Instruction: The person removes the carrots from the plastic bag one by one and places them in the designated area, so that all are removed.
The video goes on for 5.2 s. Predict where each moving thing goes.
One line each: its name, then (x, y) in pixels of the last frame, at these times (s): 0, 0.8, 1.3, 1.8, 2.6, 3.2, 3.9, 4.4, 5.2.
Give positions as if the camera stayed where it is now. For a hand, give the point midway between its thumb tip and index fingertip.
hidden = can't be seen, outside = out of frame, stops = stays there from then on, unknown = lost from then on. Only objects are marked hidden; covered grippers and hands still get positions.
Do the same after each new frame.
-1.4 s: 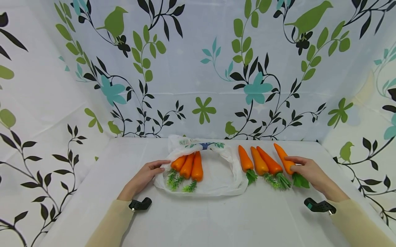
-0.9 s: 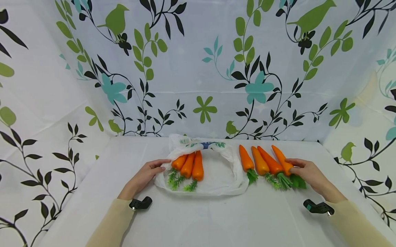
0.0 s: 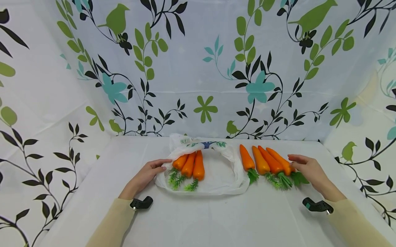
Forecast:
right hand: (285, 159) (258, 153) (225, 159) (201, 164) (193, 168) (192, 169) (193, 170) (194, 169) (199, 168)

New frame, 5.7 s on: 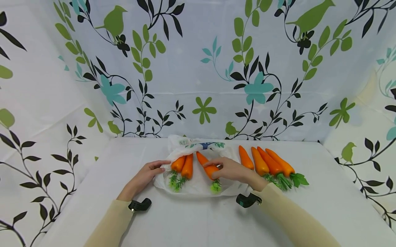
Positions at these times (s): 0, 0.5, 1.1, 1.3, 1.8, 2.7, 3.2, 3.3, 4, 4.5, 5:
orange carrot with feathery leaves: (207, 166) (219, 167) (242, 166) (254, 165) (280, 162) (297, 160) (292, 161) stops
right hand: (205, 171) (217, 173) (242, 172) (254, 171) (278, 166) (294, 162) unknown

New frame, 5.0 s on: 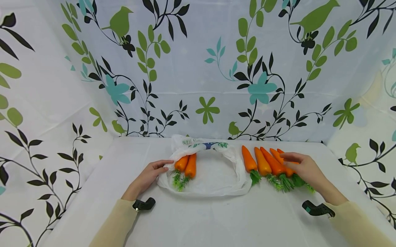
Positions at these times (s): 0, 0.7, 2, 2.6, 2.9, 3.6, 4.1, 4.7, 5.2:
orange carrot with feathery leaves: (191, 167) (191, 167) (191, 167) (194, 167) (195, 167) (199, 166) (202, 165) (207, 165) (214, 166)
right hand: (278, 158) (238, 160) (190, 169) (189, 170) (190, 168) (194, 167) (197, 164) (205, 165) (215, 167)

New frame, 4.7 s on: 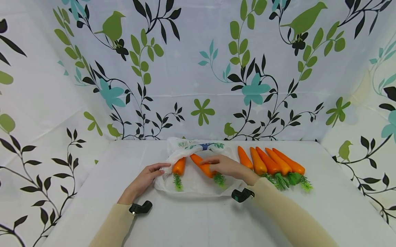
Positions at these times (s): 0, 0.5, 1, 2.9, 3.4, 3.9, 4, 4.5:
orange carrot with feathery leaves: (204, 166) (210, 167) (228, 168) hidden (303, 158) (303, 159) (304, 160) (301, 164)
right hand: (202, 166) (211, 168) (230, 169) unknown

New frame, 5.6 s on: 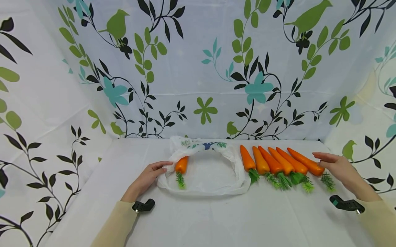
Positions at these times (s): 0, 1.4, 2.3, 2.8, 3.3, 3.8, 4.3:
right hand: (310, 157) (230, 156) (193, 161) (181, 166) stops

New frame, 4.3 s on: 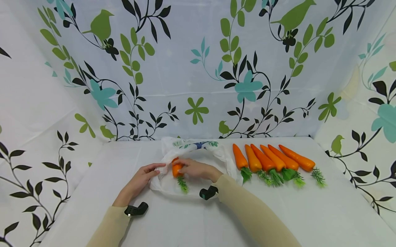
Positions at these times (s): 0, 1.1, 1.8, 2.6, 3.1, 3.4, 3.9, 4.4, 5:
orange carrot with feathery leaves: (177, 167) (184, 163) (190, 163) (216, 162) (239, 159) (255, 157) (281, 152) (304, 150) (308, 155)
right hand: (172, 168) (181, 166) (190, 165) (217, 165) (240, 163) (255, 159) (280, 154) (302, 152) (307, 155)

